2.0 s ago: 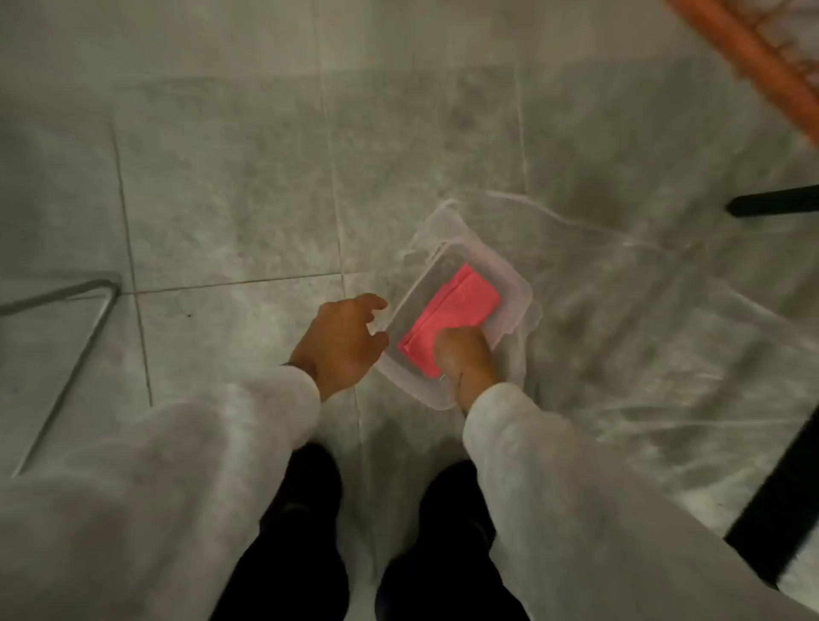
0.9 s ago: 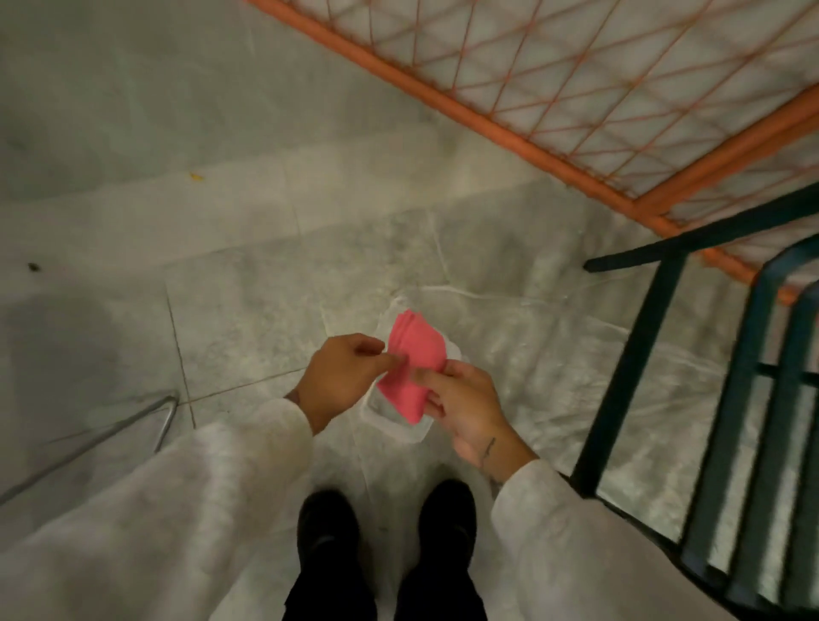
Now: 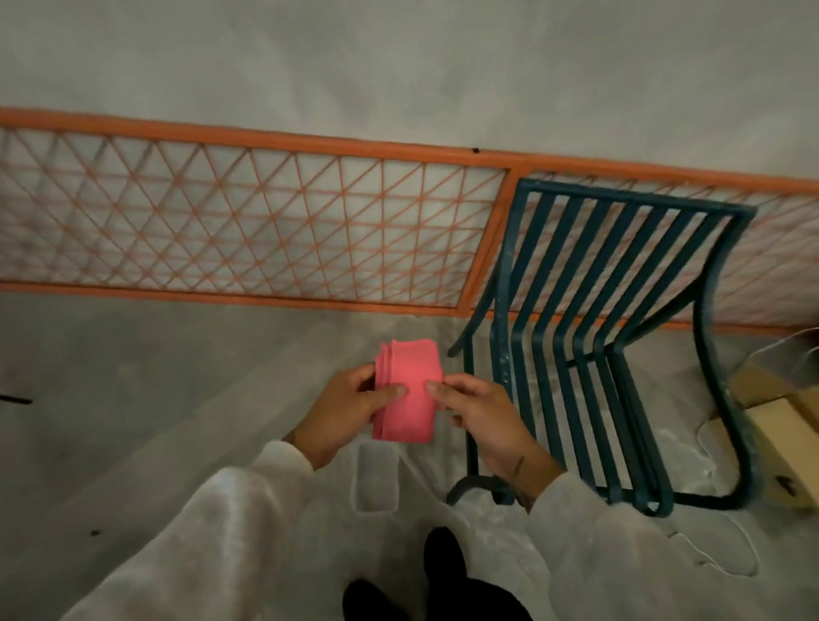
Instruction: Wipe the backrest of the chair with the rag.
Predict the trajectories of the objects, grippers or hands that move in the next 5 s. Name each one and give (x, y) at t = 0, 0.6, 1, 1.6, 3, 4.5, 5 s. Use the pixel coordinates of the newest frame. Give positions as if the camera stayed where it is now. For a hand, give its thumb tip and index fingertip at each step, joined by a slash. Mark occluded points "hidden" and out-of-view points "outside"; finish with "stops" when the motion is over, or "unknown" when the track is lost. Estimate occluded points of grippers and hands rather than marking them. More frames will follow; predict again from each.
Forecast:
pink rag: (408, 389) (510, 315) (639, 239) (731, 226) (718, 206) (701, 228) (705, 225)
left hand: (404, 390)/(407, 374) (523, 299)/(528, 291) (663, 228)/(680, 213) (743, 215)/(730, 204) (690, 193)/(689, 191) stops
right hand: (427, 384)/(424, 388) (536, 296)/(542, 282) (653, 215)/(655, 203) (740, 200)/(741, 192) (725, 211)/(722, 198) (712, 218)/(717, 212) (713, 218)/(723, 206)

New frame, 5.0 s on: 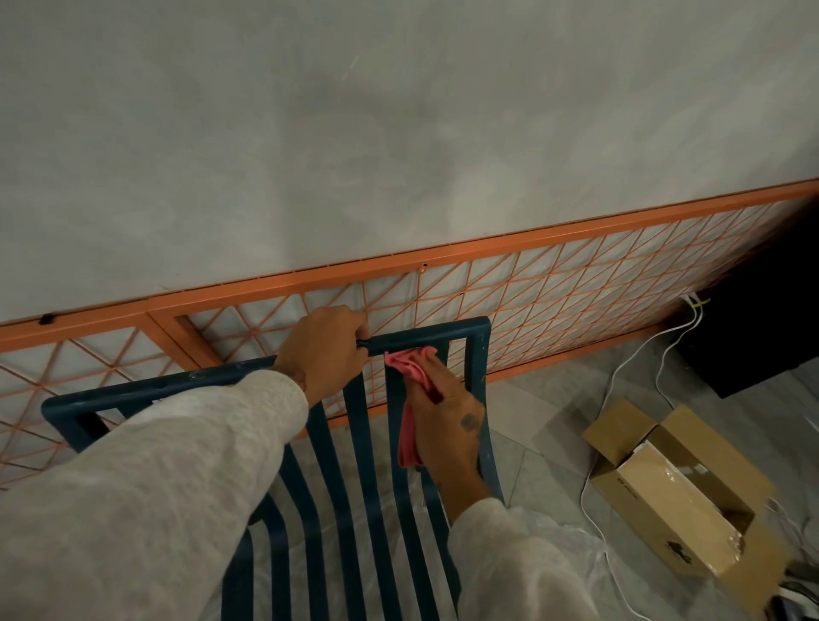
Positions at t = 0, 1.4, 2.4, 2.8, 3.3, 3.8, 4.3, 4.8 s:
pink rag: (409, 382) (370, 370) (359, 354) (365, 354) (339, 356) (455, 338) (478, 362) (448, 326)
left hand: (364, 341)/(368, 333) (295, 364)/(297, 354) (295, 361)/(294, 357) (297, 361)/(296, 357) (293, 367)/(294, 358) (356, 353)/(353, 343) stops
right hand: (411, 375)/(423, 347) (317, 339)/(319, 349) (385, 381)/(357, 367) (394, 384)/(362, 365) (371, 389)/(331, 372) (473, 353)/(456, 350) (485, 343)/(471, 336) (460, 332)/(443, 312)

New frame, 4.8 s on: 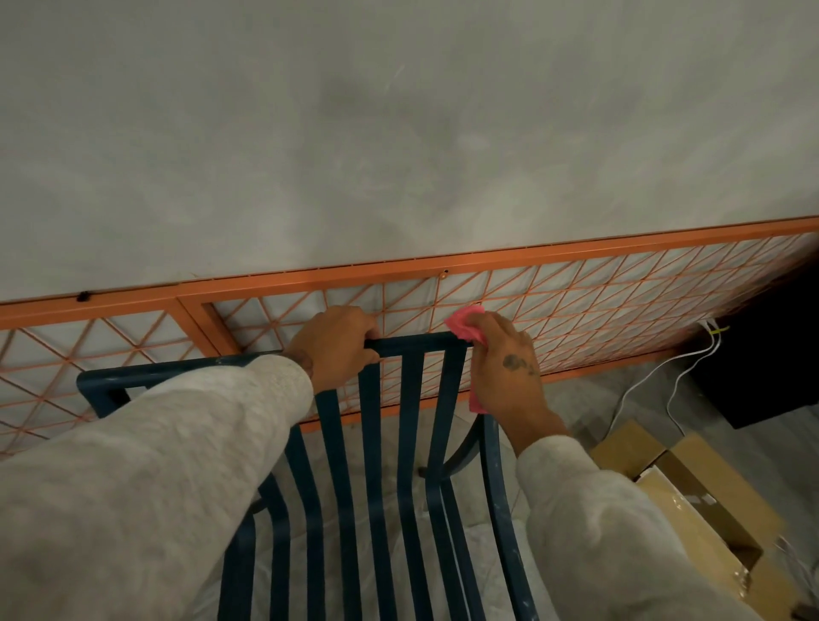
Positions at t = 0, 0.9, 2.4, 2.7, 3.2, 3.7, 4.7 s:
pink rag: (468, 333) (278, 376) (369, 357) (306, 366) (419, 361) (307, 379) (177, 392)
left hand: (381, 352)/(377, 338) (249, 372)/(245, 360) (249, 367)/(246, 354) (248, 367)/(242, 356) (243, 367)/(245, 358) (185, 387)/(190, 355) (116, 383)/(122, 373)
right hand: (480, 340)/(465, 319) (290, 374)/(251, 360) (390, 402)/(363, 372) (330, 412)/(297, 377) (431, 396)/(417, 361) (325, 401)/(290, 375) (205, 403)/(171, 386)

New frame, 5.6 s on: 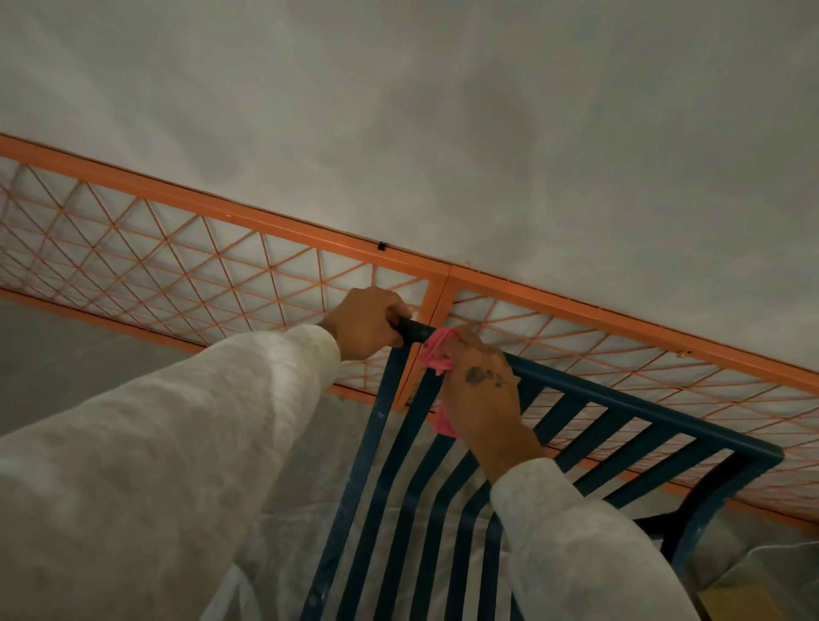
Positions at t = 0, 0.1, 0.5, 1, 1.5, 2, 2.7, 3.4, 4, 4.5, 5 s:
pink rag: (440, 362) (431, 360) (437, 378) (443, 366) (430, 362) (460, 388) (421, 371) (426, 340) (547, 410) (439, 373) (404, 340)
left hand: (397, 343)/(406, 315) (400, 343)/(407, 315) (398, 334)/(405, 317) (405, 340)/(404, 302) (395, 342)/(400, 319) (406, 345)/(410, 317) (403, 333)/(407, 319) (407, 346)/(408, 326) (407, 343)/(410, 323) (390, 336)/(408, 321) (366, 349)/(403, 323)
right hand: (459, 382)/(431, 351) (450, 370)/(423, 347) (419, 341)/(410, 339) (419, 330)/(400, 329) (450, 363)/(429, 343) (468, 370)/(437, 365) (427, 350)/(408, 334) (439, 373)/(425, 343) (529, 378)/(516, 383) (447, 358)/(433, 347) (428, 363)/(397, 320)

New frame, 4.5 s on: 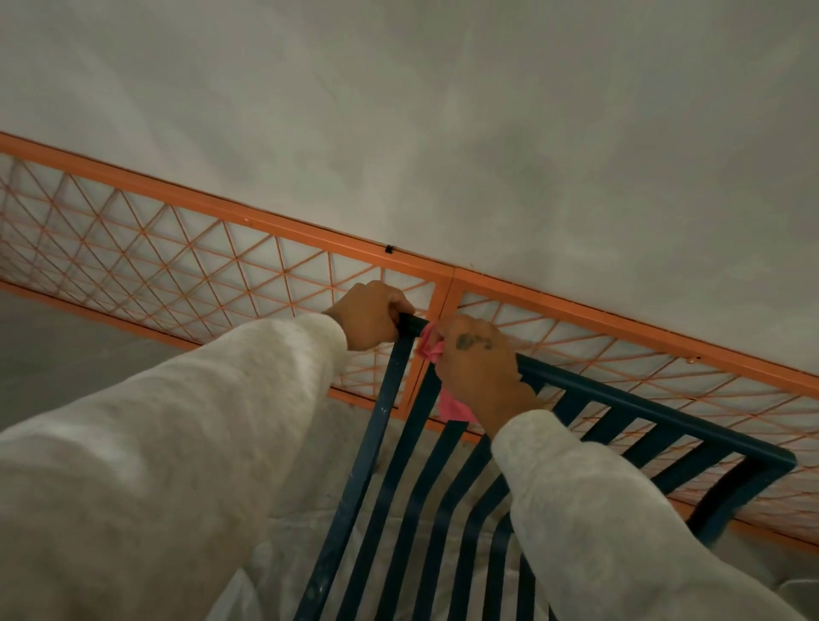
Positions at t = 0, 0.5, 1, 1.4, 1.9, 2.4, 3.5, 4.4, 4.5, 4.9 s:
pink rag: (439, 366) (406, 333) (403, 341) (400, 350) (395, 359) (392, 385) (400, 416) (408, 375) (392, 364) (388, 371)
left hand: (392, 329)/(410, 317) (369, 342)/(405, 318) (349, 385)/(383, 358) (343, 410)/(373, 380) (341, 410)/(366, 376) (347, 418)/(367, 379) (357, 383)/(395, 350) (338, 430)/(363, 432) (339, 435)/(359, 436) (336, 450)/(362, 438)
right hand: (447, 351)/(434, 341) (429, 356)/(400, 315) (421, 375)/(394, 338) (411, 367)/(400, 345) (410, 410)/(395, 355) (400, 397)/(390, 362) (414, 369)/(411, 348) (379, 399)/(381, 384) (383, 395)/(384, 382) (390, 408)/(376, 377)

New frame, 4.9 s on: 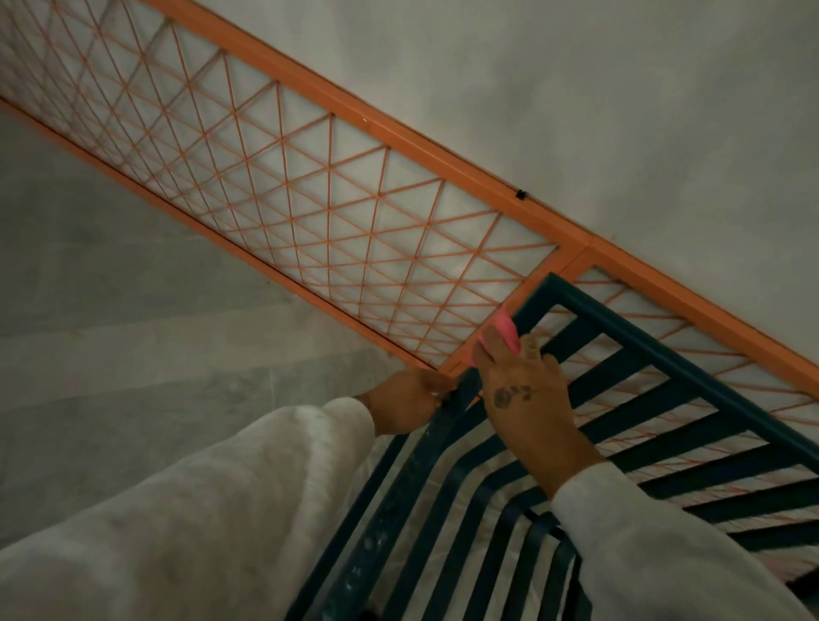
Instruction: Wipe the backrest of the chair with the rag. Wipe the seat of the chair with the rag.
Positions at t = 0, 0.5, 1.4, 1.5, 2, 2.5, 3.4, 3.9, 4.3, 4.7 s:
pink rag: (504, 334) (482, 375) (477, 393) (463, 418) (481, 418) (475, 429) (532, 369) (500, 445) (497, 342) (416, 449)
left hand: (427, 405)/(453, 399) (426, 418)/(466, 391) (430, 426)/(468, 407) (430, 425)/(466, 406) (418, 427)/(457, 402) (426, 430)/(466, 408) (419, 422)/(462, 412) (414, 429)/(449, 413) (395, 448)/(411, 446) (378, 471)/(395, 472)
right hand: (499, 376)/(485, 337) (496, 429)/(475, 359) (475, 443)/(474, 377) (460, 442)/(467, 390) (496, 390)/(499, 365) (485, 400)/(490, 369) (544, 333)/(545, 304) (496, 403)/(482, 377) (487, 381)/(475, 355) (424, 474)/(396, 455)

